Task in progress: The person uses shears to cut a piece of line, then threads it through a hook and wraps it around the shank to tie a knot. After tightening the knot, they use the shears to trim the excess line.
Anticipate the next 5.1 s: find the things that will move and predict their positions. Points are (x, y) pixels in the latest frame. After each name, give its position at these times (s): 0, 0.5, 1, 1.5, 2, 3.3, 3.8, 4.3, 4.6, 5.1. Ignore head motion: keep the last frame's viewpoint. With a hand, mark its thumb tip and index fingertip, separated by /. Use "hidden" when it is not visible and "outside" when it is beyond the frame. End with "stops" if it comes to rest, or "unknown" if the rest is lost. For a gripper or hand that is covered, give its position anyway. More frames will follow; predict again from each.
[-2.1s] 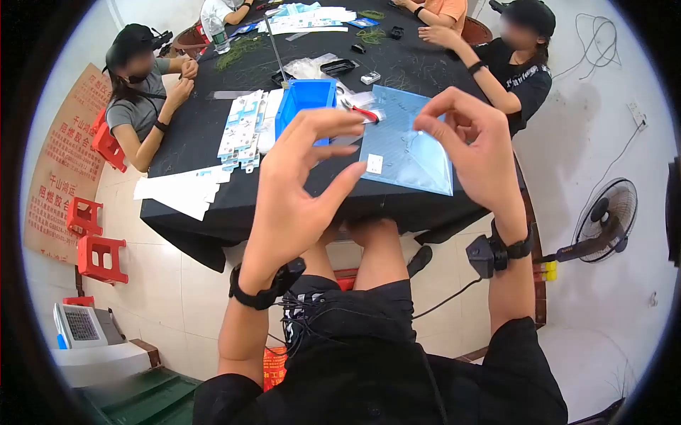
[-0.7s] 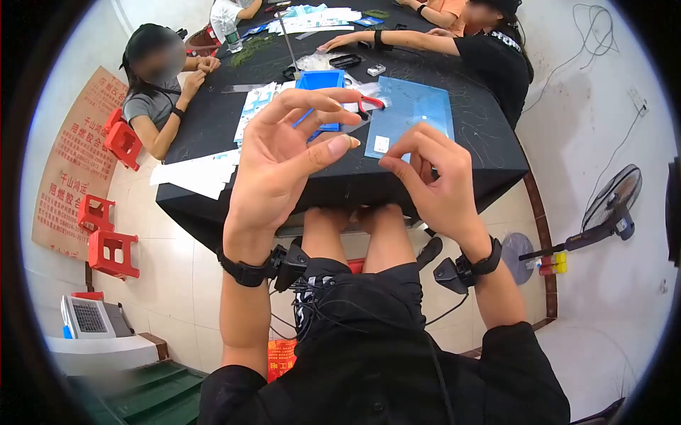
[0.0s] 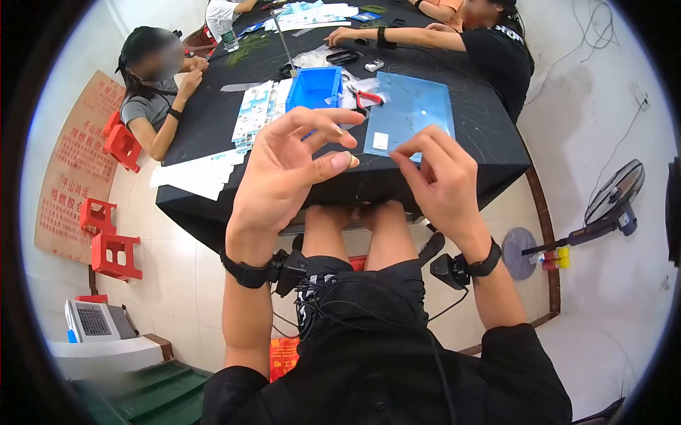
fishing hook with thin green line: (378, 158) (379, 163) (380, 173) (377, 174) (366, 190) (355, 192) (346, 203) hidden hidden hidden
left hand: (347, 166)/(336, 134) (342, 164)/(335, 144) (334, 180)/(325, 154) (331, 179)/(322, 155) (332, 170)/(327, 142) (322, 176)/(333, 141) (320, 194)/(329, 161) (317, 199)/(323, 167) (310, 195)/(315, 164) (324, 183)/(335, 169)
right hand: (397, 161)/(403, 157) (405, 160)/(412, 157) (416, 149)/(423, 146) (411, 155)/(419, 153) (394, 176)/(400, 169) (369, 193)/(377, 187) (359, 211)/(356, 198) (358, 180)/(308, 195) (363, 182)/(307, 197) (358, 201)/(309, 199)

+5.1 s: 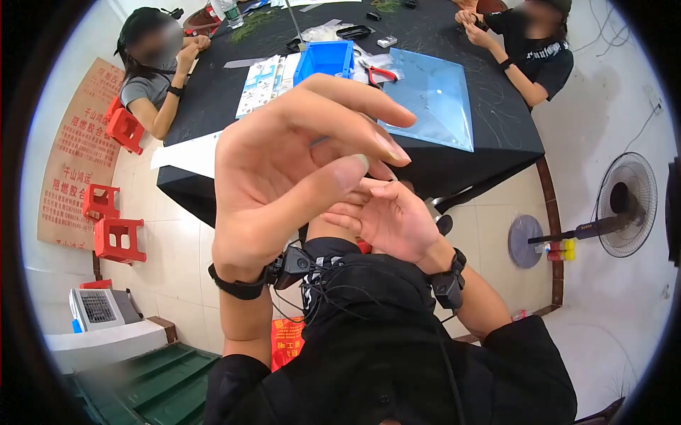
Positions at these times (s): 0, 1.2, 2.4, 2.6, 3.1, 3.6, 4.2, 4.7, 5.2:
fishing hook with thin green line: hidden (364, 187) (354, 177) (355, 181) (352, 185) (357, 188) (367, 171) (363, 171) (337, 181)
left hand: (347, 164)/(363, 148) (353, 144)/(375, 135) (345, 144)/(366, 140) (339, 146)/(360, 141) (339, 148)/(365, 141) (357, 157)/(367, 151) (343, 160)/(346, 156) (343, 157)/(344, 154) (339, 148)/(342, 142)
right hand: (376, 183)/(321, 180) (386, 186)/(343, 157) (364, 170)/(363, 156) (362, 170)/(364, 158) (364, 164)/(363, 151) (368, 169)/(365, 158) (373, 162)/(376, 156) (373, 166)/(371, 152) (358, 222)/(341, 198)

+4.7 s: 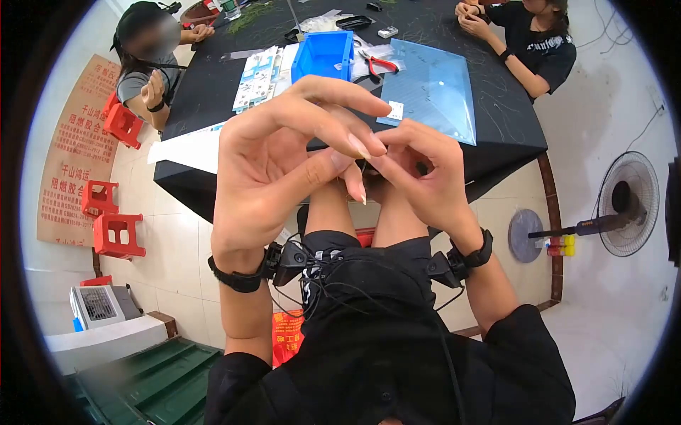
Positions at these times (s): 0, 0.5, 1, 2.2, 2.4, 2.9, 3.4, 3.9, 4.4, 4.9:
fishing hook with thin green line: (364, 166) (336, 175) (336, 177) hidden hidden hidden hidden (328, 172) (328, 168) (333, 167)
left hand: (343, 152)/(344, 149) (339, 143)/(341, 136) (340, 144)/(342, 132) (358, 154)/(362, 141) (357, 155)/(361, 142) (358, 159)/(362, 146) (352, 160)/(356, 151) (309, 133)/(318, 122) (315, 131)/(324, 126) (317, 130)/(327, 126)
right hand: (375, 161)/(372, 146) (358, 217)/(340, 192) (355, 209)/(341, 195) (333, 201)/(329, 190) (330, 198)/(328, 188) (327, 188)/(327, 185) (328, 189)/(328, 192) (339, 197)/(334, 193) (345, 200)/(340, 198) (350, 198)/(345, 200)

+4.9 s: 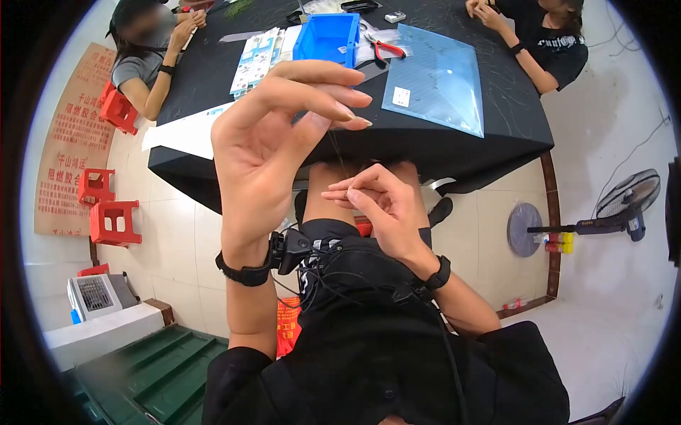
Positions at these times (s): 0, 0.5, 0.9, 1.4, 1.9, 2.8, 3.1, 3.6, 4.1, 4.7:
fishing hook with thin green line: (338, 156) (339, 156) (340, 148) (345, 157) (362, 187) (369, 201) (363, 185) (366, 179) (367, 179) (363, 151)
left hand: (324, 114)/(336, 111) (328, 113)/(338, 107) (334, 110)/(346, 106) (331, 105)/(348, 100) (359, 161)/(376, 136) (347, 193)/(357, 189) (336, 175)/(348, 172) (346, 176)/(354, 170) (349, 178)/(354, 169) (340, 145)/(348, 128)
right hand: (354, 189)/(348, 191) (346, 191)/(347, 189) (347, 187)/(356, 155) (345, 190)/(335, 183) (368, 204)/(357, 203) (365, 212)/(353, 206) (373, 199)/(365, 190) (369, 189)/(366, 190) (373, 181)/(367, 189) (370, 158)/(368, 164)

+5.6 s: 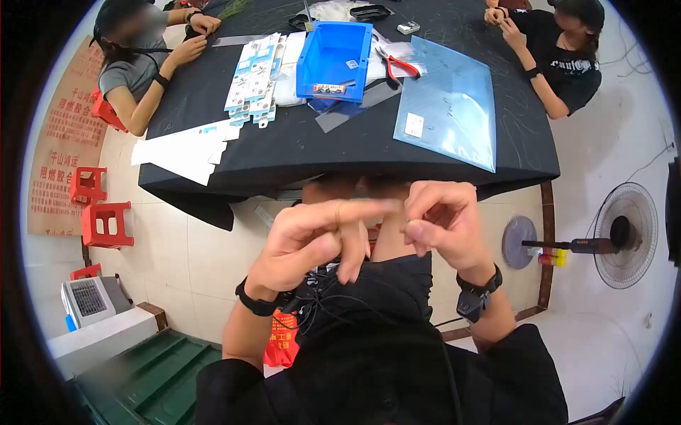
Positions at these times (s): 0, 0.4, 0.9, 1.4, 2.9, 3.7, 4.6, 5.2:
red-handled cutting pliers: (395, 64) (395, 64) (395, 64) (395, 64) (403, 285) (417, 285) (416, 287) (424, 281)
fishing hook with thin green line: (372, 220) (391, 222) (376, 209) (324, 168) (360, 287) (376, 300) (382, 295) (393, 294)
left hand: (349, 243)/(388, 234) (373, 219)/(373, 211) (361, 219)/(348, 218) (315, 161)/(308, 188) (360, 293)/(350, 313) (368, 302)/(358, 319) (374, 299)/(374, 316) (391, 299)/(378, 319)
right hand: (406, 226)/(407, 227) (399, 234)/(400, 236) (382, 208)/(382, 215) (399, 71)/(414, 59) (392, 295)/(405, 276) (397, 298)/(411, 283) (405, 298)/(415, 284) (413, 295)/(420, 278)

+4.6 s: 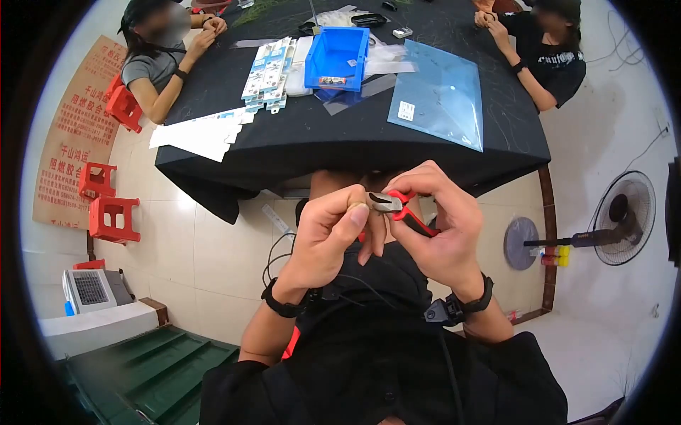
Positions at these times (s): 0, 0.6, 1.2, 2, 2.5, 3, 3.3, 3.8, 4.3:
red-handled cutting pliers: (400, 208) (408, 207) (416, 208) (403, 221) (401, 221) (411, 218) (409, 214) (428, 214) (430, 211)
fishing hook with thin green line: (367, 202) (378, 208) (383, 217) (390, 218) (386, 216) (391, 210) (383, 212) (369, 214) (376, 206)
left hand: (360, 201)/(361, 229) (376, 211)/(366, 236) (375, 221)/(352, 243) (383, 219)/(356, 242) (381, 216)/(357, 241) (383, 207)/(358, 237) (379, 204)/(360, 238) (351, 189)/(342, 225) (358, 191)/(354, 224)
right hand: (390, 218)/(394, 190) (398, 218)/(401, 191) (403, 215)/(407, 193) (394, 230)/(393, 211) (392, 232)/(391, 212) (394, 225)/(398, 213) (390, 216)/(393, 212) (409, 214)/(419, 209) (391, 214)/(409, 199)

